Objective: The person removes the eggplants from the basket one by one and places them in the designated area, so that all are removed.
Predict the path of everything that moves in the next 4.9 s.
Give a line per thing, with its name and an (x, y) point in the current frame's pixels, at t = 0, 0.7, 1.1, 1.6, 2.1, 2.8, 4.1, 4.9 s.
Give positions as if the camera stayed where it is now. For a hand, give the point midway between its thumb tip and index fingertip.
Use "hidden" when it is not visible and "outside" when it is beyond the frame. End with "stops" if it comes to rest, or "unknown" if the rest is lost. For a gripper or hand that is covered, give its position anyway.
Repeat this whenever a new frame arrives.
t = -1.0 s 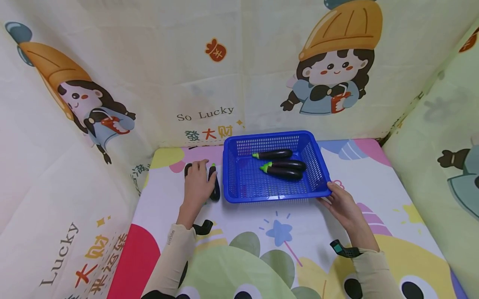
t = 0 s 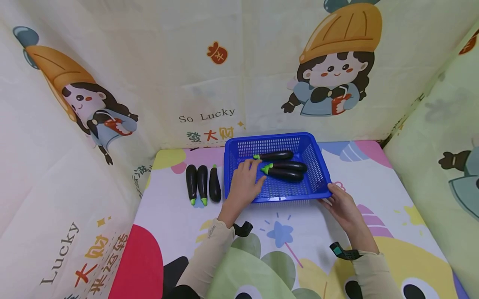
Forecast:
dark purple eggplant: (284, 174) (284, 174) (284, 174) (289, 175) (288, 176) (289, 180) (290, 173) (276, 163)
left hand: (263, 169) (287, 173) (291, 174) (294, 175) (292, 177) (292, 180) (293, 172) (275, 165)

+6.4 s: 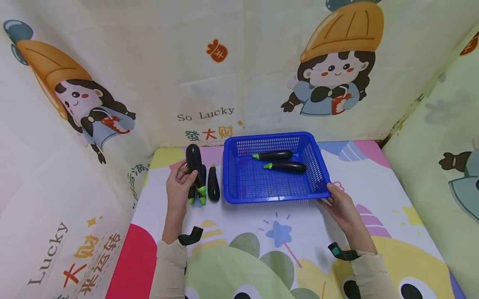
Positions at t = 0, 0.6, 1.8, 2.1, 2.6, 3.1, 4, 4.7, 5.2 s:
dark purple eggplant: (195, 165) (177, 174) (177, 186) stops
left hand: (190, 165) (170, 171) (171, 185) (172, 184) (172, 183) (174, 175) (216, 159) (252, 150) (271, 153)

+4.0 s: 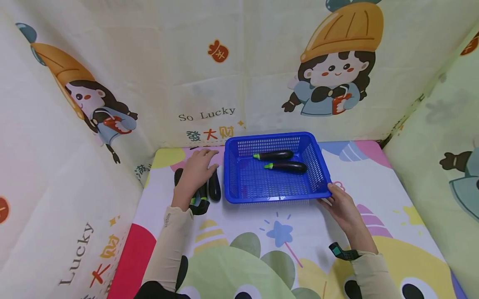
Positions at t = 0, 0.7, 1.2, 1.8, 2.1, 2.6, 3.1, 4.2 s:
dark purple eggplant: (287, 167) (287, 167) (287, 167) (287, 167) (288, 167) (288, 168) (287, 167) (288, 154)
left hand: (217, 159) (252, 150) (271, 152) (284, 161) (283, 166) (281, 166) (280, 166) (279, 156)

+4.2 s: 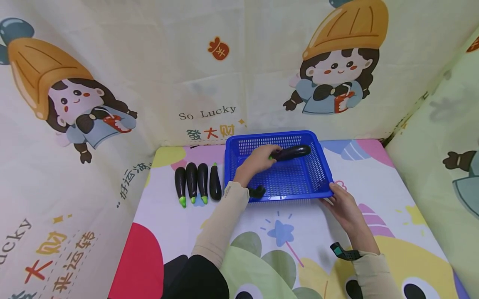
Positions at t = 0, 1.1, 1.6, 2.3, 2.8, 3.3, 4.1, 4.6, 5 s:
dark purple eggplant: (290, 153) (246, 131) (214, 131) (183, 151) (169, 163) (167, 173) (171, 180) stops
left hand: (281, 155) (237, 142) (209, 143) (179, 160) (165, 172) (163, 182) (165, 188) stops

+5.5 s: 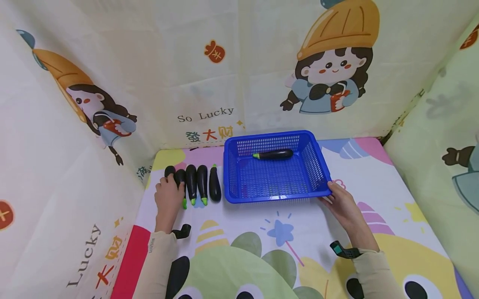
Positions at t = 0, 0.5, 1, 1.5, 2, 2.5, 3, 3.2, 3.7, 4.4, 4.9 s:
left hand: (173, 180) (194, 164) (221, 153) (245, 147) (258, 147) (270, 147) (281, 151) (282, 152) (280, 153) (279, 154) (276, 158)

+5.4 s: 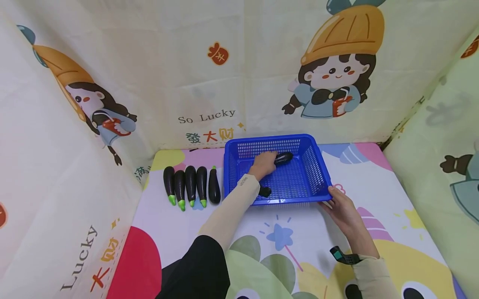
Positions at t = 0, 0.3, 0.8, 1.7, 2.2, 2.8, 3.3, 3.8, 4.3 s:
dark purple eggplant: (279, 159) (278, 158) (279, 157) (265, 151) (247, 150) (218, 153) (192, 159) (173, 168) (160, 175)
left hand: (277, 161) (278, 160) (279, 157) (265, 151) (246, 150) (217, 153) (189, 158) (167, 167) (153, 176)

